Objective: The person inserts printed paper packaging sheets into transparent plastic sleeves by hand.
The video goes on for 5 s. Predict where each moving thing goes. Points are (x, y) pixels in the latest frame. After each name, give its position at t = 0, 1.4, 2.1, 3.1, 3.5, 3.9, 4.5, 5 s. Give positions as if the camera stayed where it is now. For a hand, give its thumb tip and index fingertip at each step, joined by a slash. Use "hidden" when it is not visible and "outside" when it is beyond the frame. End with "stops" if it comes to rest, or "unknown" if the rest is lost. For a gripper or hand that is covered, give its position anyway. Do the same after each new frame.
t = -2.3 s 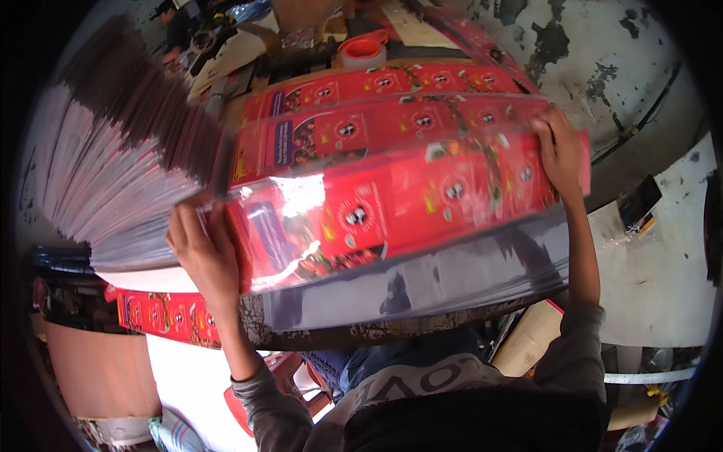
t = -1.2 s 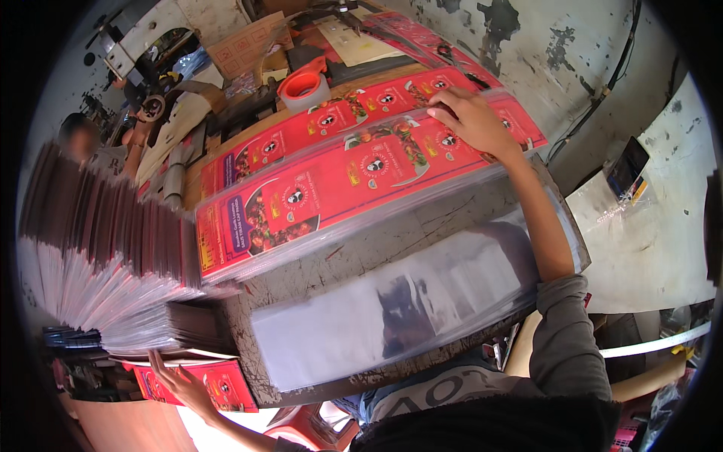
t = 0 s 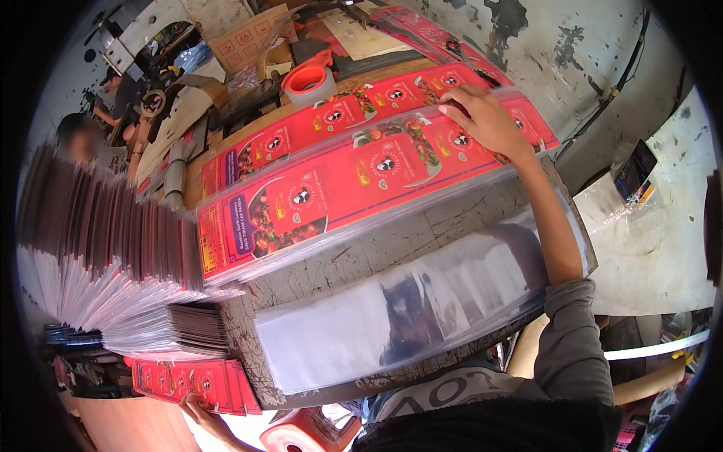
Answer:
red printed paper sheet: (350, 111) (350, 111) (323, 107) (481, 18) (249, 101) (183, 200) (348, 201) (261, 78)
left hand: (197, 400)/(194, 395) (155, 394)/(152, 396) (325, 333)/(295, 306) (317, 329)/(303, 310) (311, 341)/(315, 334) (307, 339)/(301, 341) (303, 328)/(291, 327) (349, 346)/(352, 342)

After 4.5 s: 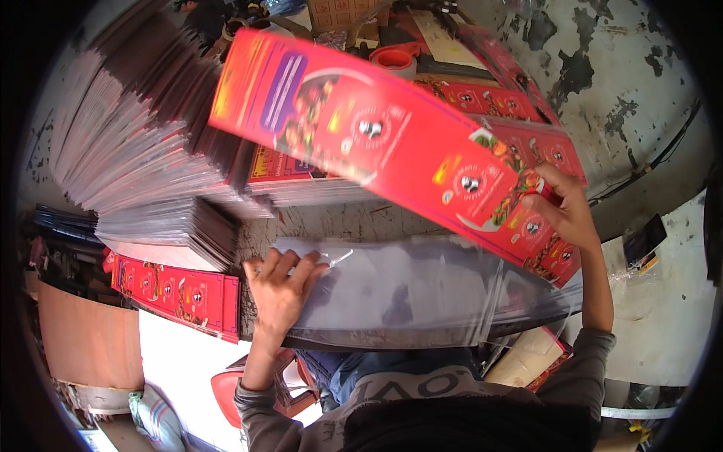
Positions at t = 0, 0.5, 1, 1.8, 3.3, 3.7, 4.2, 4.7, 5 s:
red printed paper sheet: (412, 158) (412, 29) (400, 154) (446, 218) (446, 239) (441, 216) (439, 214) (438, 221) (441, 221)
clear plastic sleeve: (424, 288) (432, 290) (411, 285) (421, 276) (419, 278) (418, 269) stops
left hand: (319, 266)/(310, 259) (360, 293)/(366, 289) (308, 255)/(305, 256) (288, 241)/(276, 237) (272, 222)/(279, 228) (274, 215)/(284, 218) stops
right hand: (526, 198)/(526, 179) (456, 87)/(457, 78) (495, 241)/(505, 213) (538, 242)/(543, 217) (535, 267)/(541, 244) (535, 238)/(537, 210) (535, 236)/(537, 206) (536, 243)/(539, 212) (540, 242)/(545, 213)

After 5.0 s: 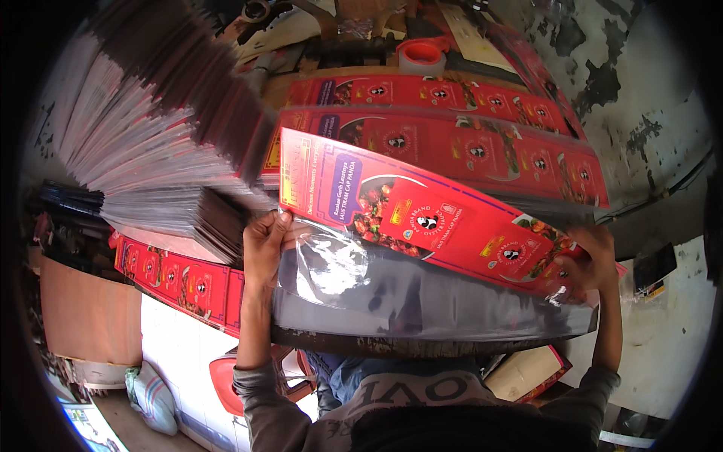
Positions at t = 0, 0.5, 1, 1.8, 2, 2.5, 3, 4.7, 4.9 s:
red printed paper sheet: (463, 233) (465, 238) (464, 244) (493, 290) (491, 298) (498, 293) (456, 272) (440, 279) (442, 274)
clear plastic sleeve: (432, 277) (436, 280) (441, 282) (458, 310) (467, 316) (480, 307) (454, 283) (440, 281) (441, 277)
left hand: (285, 211)/(296, 218) (278, 211)/(290, 218) (280, 219)/(287, 230) (324, 255)/(332, 254) (327, 256)/(338, 255) (325, 258)/(338, 255) (276, 256)/(283, 247) (341, 261)/(331, 248) (337, 248)/(331, 239)
right hand: (558, 263)/(566, 234) (559, 269)/(571, 237) (561, 265)/(566, 234) (481, 268)/(492, 237) (459, 263)/(466, 221) (456, 282)/(442, 226) (445, 275)/(429, 212) (526, 257)/(535, 251) (530, 251)/(538, 248)

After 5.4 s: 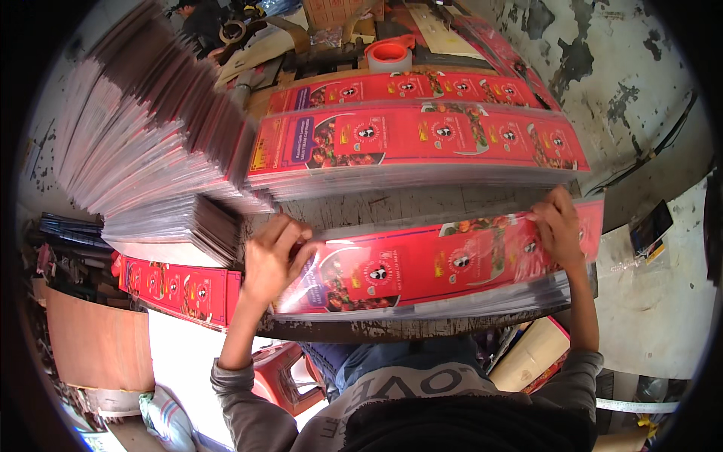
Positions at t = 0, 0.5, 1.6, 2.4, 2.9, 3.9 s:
red printed paper sheet: (435, 262) (442, 229) (421, 135) stops
clear plastic sleeve: (435, 262) (442, 229) (421, 135) stops
left hand: (314, 242)/(300, 236) (253, 209)/(248, 214) (354, 192)/(356, 131) (115, 258)/(110, 238) (146, 274)/(131, 251) (126, 253)/(126, 247)
right hand: (530, 215)/(538, 211) (568, 176)/(572, 171) (453, 87)/(464, 79) (424, 97)/(434, 76) (429, 97)/(439, 76) (429, 96)/(441, 78)

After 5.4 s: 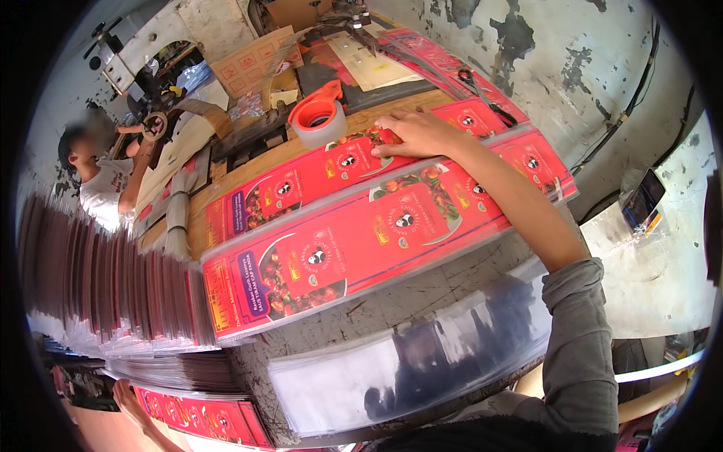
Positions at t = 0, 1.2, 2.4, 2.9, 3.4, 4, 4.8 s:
bunch of clear plastic sleeves: hidden (135, 382) (127, 444) outside outside outside (357, 418)
left hand: (127, 385)/(124, 380) (84, 375)/(76, 370) (156, 400)/(148, 398) (248, 423)/(239, 423) (273, 422)/(265, 423) (282, 434)/(275, 437) outside
right hand: (376, 156)/(384, 125) (380, 154)/(387, 123) (382, 152)/(386, 123) (381, 148)/(384, 120) (391, 165)/(375, 126) outside/(371, 436) (479, 402)/(466, 393)

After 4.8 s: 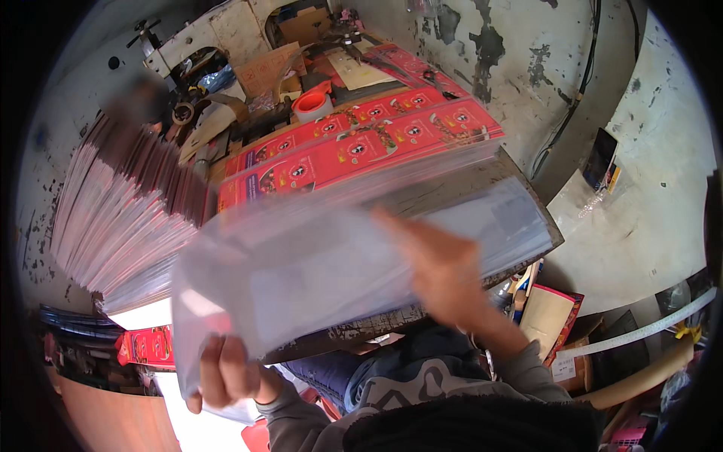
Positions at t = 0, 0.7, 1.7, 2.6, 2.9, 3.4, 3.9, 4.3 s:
bunch of clear plastic sleeves: (311, 266) (400, 269) (399, 273) stops
left hand: (232, 322)/(225, 334) (327, 336)/(307, 312) (312, 339)/(323, 262) (160, 324)/(144, 298) (152, 323)/(143, 305) (158, 365)/(143, 358) (156, 349)/(151, 347) (146, 358)/(153, 352)
right hand: (416, 263)/(388, 216) (501, 260)/(487, 237) (487, 212)/(489, 196) (393, 110)/(399, 105) (371, 115)/(379, 100) (372, 118)/(381, 100) (373, 126)/(380, 98) (374, 125)/(381, 98)

